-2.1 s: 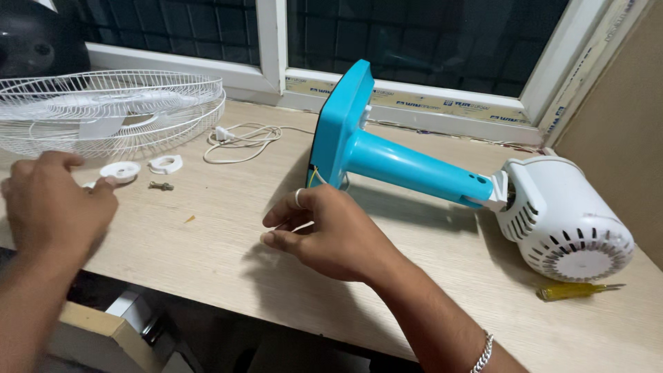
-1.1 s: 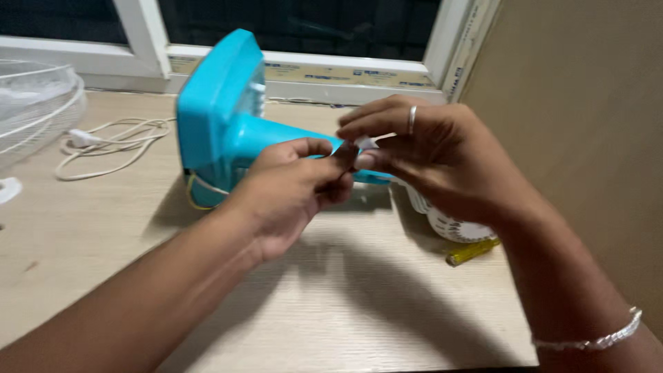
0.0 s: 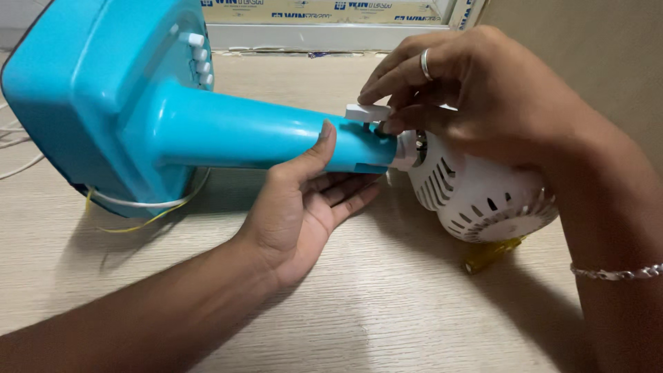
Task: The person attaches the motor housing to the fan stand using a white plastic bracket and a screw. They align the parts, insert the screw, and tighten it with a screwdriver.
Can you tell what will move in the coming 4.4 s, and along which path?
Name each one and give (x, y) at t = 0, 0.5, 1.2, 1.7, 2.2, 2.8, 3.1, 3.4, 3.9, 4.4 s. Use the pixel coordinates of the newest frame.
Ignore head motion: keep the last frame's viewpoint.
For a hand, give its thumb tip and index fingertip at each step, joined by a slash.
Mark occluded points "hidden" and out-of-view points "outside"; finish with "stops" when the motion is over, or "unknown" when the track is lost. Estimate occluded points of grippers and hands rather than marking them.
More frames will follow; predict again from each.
right hand: (395, 118)/(362, 98) (391, 126)/(373, 81) (398, 83)/(371, 40) (387, 122)/(370, 63) (392, 118)/(353, 70) (388, 104)/(343, 74) (378, 122)/(360, 102) (399, 96)/(350, 77) (395, 110)/(355, 71) (369, 120)/(356, 102)

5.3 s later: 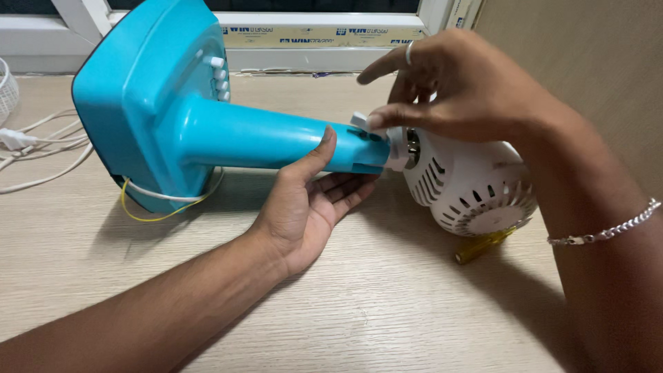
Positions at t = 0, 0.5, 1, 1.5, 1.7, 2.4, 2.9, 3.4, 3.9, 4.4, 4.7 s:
right hand: (379, 118)/(359, 77) (378, 130)/(362, 84) (389, 122)/(356, 114) (370, 128)/(360, 111) (374, 123)/(358, 110) (387, 123)/(355, 108) (384, 118)/(349, 101) (369, 126)/(355, 99) (375, 144)/(350, 115) (381, 123)/(359, 98) (383, 117)/(367, 101)

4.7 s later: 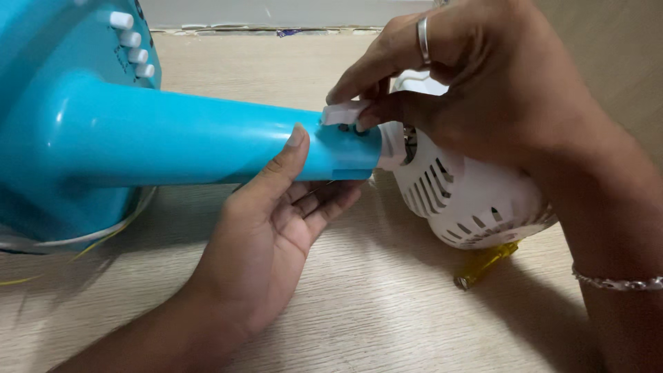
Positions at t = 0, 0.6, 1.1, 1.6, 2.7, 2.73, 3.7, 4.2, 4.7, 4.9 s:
white plastic knob screw: (345, 113) (348, 119) (349, 124) (348, 120) (342, 118) (345, 119) (341, 123) (348, 128) (341, 122) (342, 127)
blue fan stand with white motor housing: (228, 140) (227, 148) (223, 152) (222, 151) (221, 151) (221, 152) (220, 154) stops
left hand: (290, 133)/(325, 135) (288, 136)/(324, 140) (286, 137)/(327, 145) (285, 139)/(320, 149) stops
right hand: (368, 111)/(345, 89) (361, 153)/(336, 87) (363, 58)/(338, 52) (360, 78)/(342, 37) (390, 19)/(371, 86) (390, 13)/(367, 81) (386, 13)/(356, 52) (372, 130)/(315, 117) (348, 151)/(317, 106) (353, 150)/(308, 104)

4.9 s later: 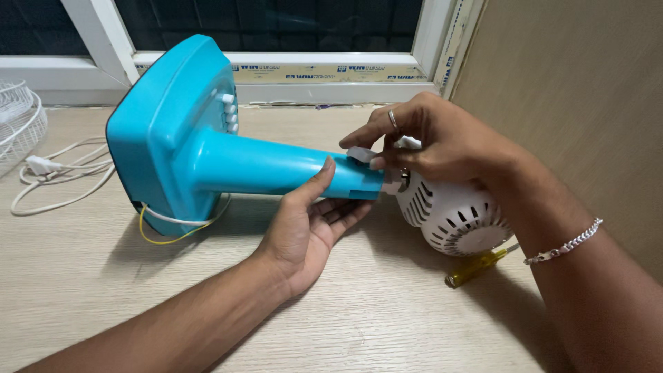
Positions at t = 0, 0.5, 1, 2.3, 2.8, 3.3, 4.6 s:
left hand: (327, 161)/(348, 173) (328, 161)/(352, 172) (328, 167)/(351, 176) (329, 167)/(351, 175) (328, 167)/(351, 174) (302, 243)/(314, 243) outside
right hand: (368, 168)/(343, 143) (362, 154)/(383, 164) (379, 160)/(354, 157) (356, 152)/(372, 158) (352, 164)/(371, 155) (339, 146)/(327, 187) outside

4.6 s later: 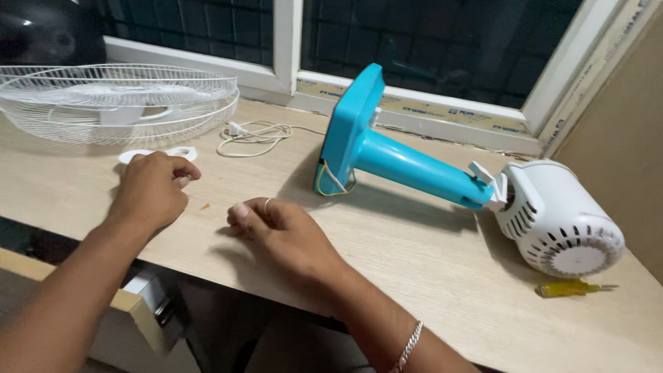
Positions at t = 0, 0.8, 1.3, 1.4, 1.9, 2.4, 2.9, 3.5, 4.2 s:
metal bolt: hidden (456, 241) (457, 232) (454, 232) (459, 228) (453, 229) (454, 228) (457, 230) (465, 226)
left hand: (185, 182)/(198, 177) (451, 234)/(448, 231) (447, 238)/(452, 232) (446, 235)/(446, 236) (450, 235)/(445, 235) (447, 239)/(448, 228) (455, 238)/(457, 228) (450, 235)/(448, 230) (457, 210)/(460, 232)
right hand: (234, 209)/(230, 223) (458, 250)/(445, 247) (469, 231)/(455, 237) stops

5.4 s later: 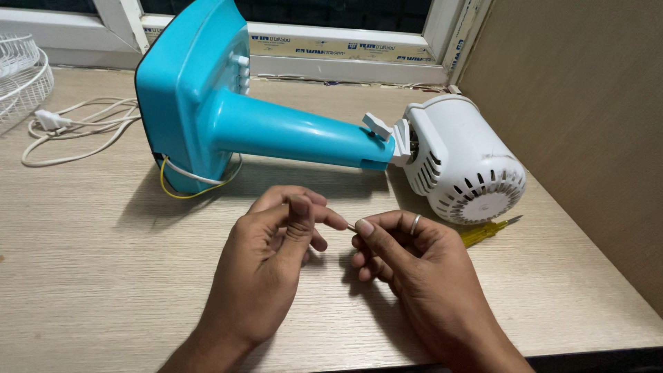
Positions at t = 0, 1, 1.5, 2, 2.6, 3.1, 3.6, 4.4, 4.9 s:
metal bolt: (352, 228) (351, 227) (348, 230) (349, 226) (383, 188) (375, 176) (370, 179) (369, 174) hidden
small metal nut: hidden hidden (342, 229) (376, 169) (414, 100) (390, 120) (399, 102) hidden hidden
left hand: (308, 199)/(335, 225) (312, 203)/(333, 226) (344, 227)/(339, 234) (385, 132)/(381, 131) (418, 93)/(417, 92) (376, 107)/(393, 115) (389, 91)/(398, 96) (387, 125)/(390, 121) (383, 138)/(388, 120)
right hand: (369, 227)/(359, 231) (368, 227)/(361, 233) (365, 233)/(355, 234) (370, 230)/(361, 230) (387, 200)/(371, 212) (375, 189)/(367, 197) (381, 188)/(365, 193) (369, 181)/(358, 185) (367, 183)/(357, 186)

